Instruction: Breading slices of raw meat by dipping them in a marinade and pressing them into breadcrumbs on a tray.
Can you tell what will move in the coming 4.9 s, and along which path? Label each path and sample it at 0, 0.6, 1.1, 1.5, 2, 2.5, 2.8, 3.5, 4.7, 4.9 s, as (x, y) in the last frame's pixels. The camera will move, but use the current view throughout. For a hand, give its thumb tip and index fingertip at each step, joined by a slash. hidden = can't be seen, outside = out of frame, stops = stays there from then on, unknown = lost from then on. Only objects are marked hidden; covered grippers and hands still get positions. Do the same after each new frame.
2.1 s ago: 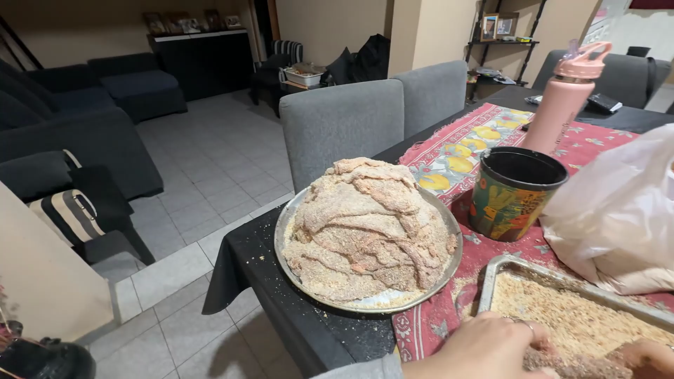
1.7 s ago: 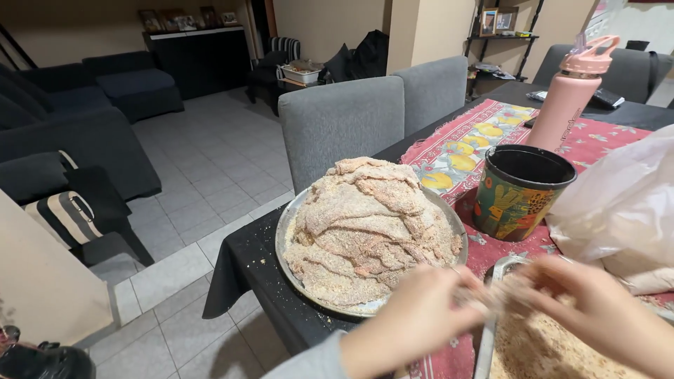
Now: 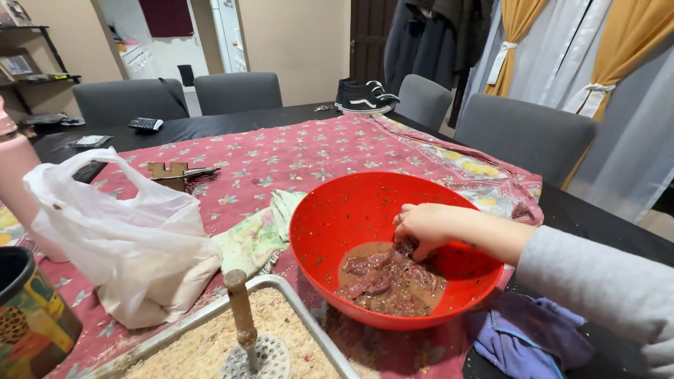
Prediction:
thin slice of beef: (405, 256) (437, 251) (429, 213) (439, 189) (409, 209) (386, 217) (408, 212) (281, 190) outside outside
right hand: (419, 255)/(400, 240) (442, 242)/(434, 238) (446, 192)/(433, 188) (455, 155)/(451, 145) (425, 157)/(418, 148) (416, 165)/(410, 166) (419, 156)/(411, 153) (349, 106)/(339, 103) unknown

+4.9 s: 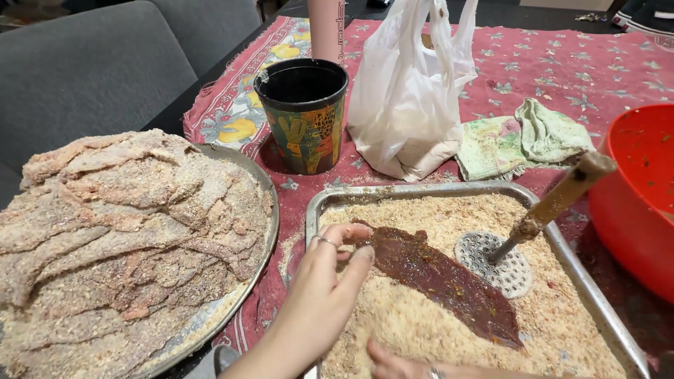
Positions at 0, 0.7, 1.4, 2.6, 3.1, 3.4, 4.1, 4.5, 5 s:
left hand: (367, 253)/(363, 231) (350, 237)/(355, 227) (347, 238)/(352, 228) (338, 227)/(351, 198) (317, 221)/(337, 196) (335, 229)/(343, 210) (413, 303)/(389, 255) (411, 300)/(397, 263) (418, 298)/(411, 279)

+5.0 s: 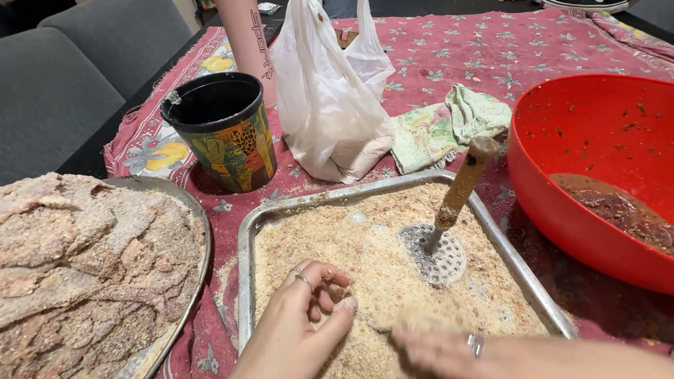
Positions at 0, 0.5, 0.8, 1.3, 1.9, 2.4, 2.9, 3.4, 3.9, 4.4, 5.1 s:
wooden-handled metal potato masher: (448, 214) (448, 214) (448, 214) (448, 214) (448, 214) (488, 291) (393, 280) (467, 294) (332, 240) (392, 247) (454, 217)
left hand: (348, 306)/(343, 287) (377, 355)/(389, 331) (354, 359)/(361, 331) (376, 374)/(346, 313) outside/(422, 345) (347, 304)/(344, 291) (291, 263)/(283, 248) (287, 261)/(282, 245) (278, 249)/(273, 233) (277, 247)/(275, 230) (334, 227)/(343, 226)
right hand: outside/(424, 341) (480, 368)/(446, 346) (523, 365)/(523, 335) (483, 345)/(475, 309) (469, 248)/(461, 197) (507, 287)/(496, 272) (403, 289)/(393, 273) (480, 294)/(468, 271) (335, 236)/(333, 209) (403, 244)/(396, 227) (468, 207)/(457, 186)

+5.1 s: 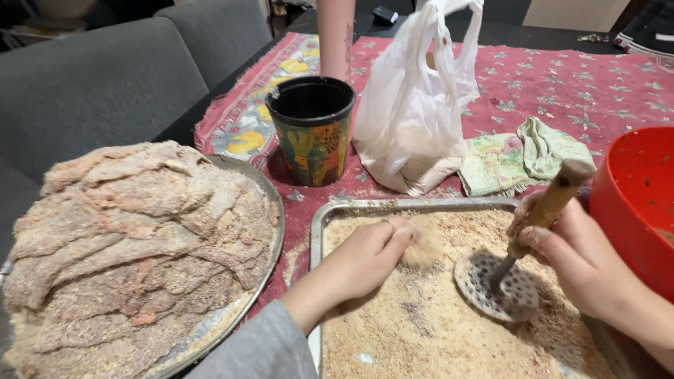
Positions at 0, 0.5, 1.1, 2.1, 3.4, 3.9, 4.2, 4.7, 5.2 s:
thin slice of beef: (419, 300) (419, 300) (419, 300) hidden (415, 270) (422, 207) (420, 282) (412, 278) (412, 278)
wooden-handled metal potato masher: (523, 240) (435, 229) (498, 232) (448, 263) (495, 216) stops
left hand: (405, 229)/(407, 230) (357, 202)/(359, 200) (359, 211)/(353, 221) (358, 222)/(349, 226) (385, 227)/(378, 199) (402, 135)/(390, 89) (422, 336)/(430, 303) (385, 307)/(359, 276) (372, 338)/(371, 317)
right hand: (537, 233)/(526, 212) (434, 228)/(436, 211) (498, 224)/(502, 218) (449, 261)/(448, 251) (453, 279)/(447, 257) (445, 207)/(443, 193) (461, 292)/(438, 263) (520, 317)/(502, 292) (529, 362)/(509, 331)

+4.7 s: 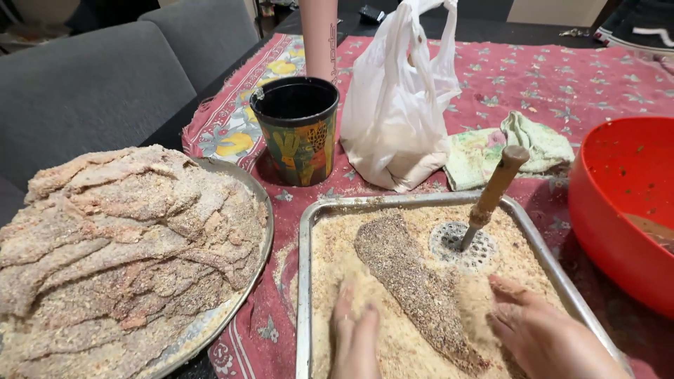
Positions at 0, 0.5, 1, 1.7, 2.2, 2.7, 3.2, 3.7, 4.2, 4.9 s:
wooden-handled metal potato masher: (481, 214) (481, 214) (481, 214) (481, 214) (481, 214) (481, 214) (481, 214) (481, 214) (481, 214) (471, 203)
left hand: (375, 309)/(350, 279) (363, 341)/(362, 320) (424, 350)/(419, 302) (372, 266)/(358, 243) (366, 256)/(378, 217) (364, 269)/(351, 264) (348, 257)/(339, 249) (352, 223)/(368, 215) (356, 236)/(366, 227) (344, 240)/(351, 225)
right hand: (512, 314)/(494, 289) (520, 359)/(501, 328) (498, 344)/(476, 317) outside (411, 328)/(389, 257) outside/(385, 355) (425, 266)/(401, 233) (436, 234)/(414, 208) (426, 267)/(412, 238) (460, 194)/(457, 201)

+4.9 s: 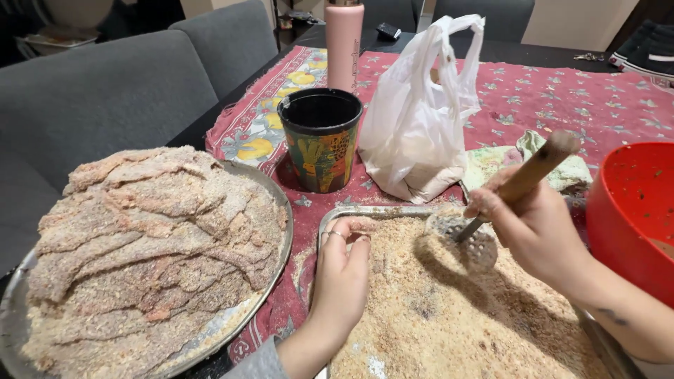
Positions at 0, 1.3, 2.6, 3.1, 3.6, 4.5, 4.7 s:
thin slice of beef: (421, 297) (421, 297) (421, 297) (421, 287) (542, 282) outside (510, 253)
wooden-handled metal potato masher: (493, 205) (529, 241) (491, 222) (534, 239) (546, 243) (584, 257) (584, 257)
left hand: (364, 239)/(369, 225) (357, 239)/(366, 225) (368, 245)/(376, 231) (426, 243)/(413, 224) (497, 205)/(500, 169) (567, 123)/(578, 86) (493, 162)/(493, 126)
right hand: (478, 199)/(474, 205) (524, 219)/(523, 233) (477, 210)/(483, 215) (514, 229)/(527, 225) (512, 230)/(525, 221) (498, 286)/(499, 231) (519, 256)/(496, 243)

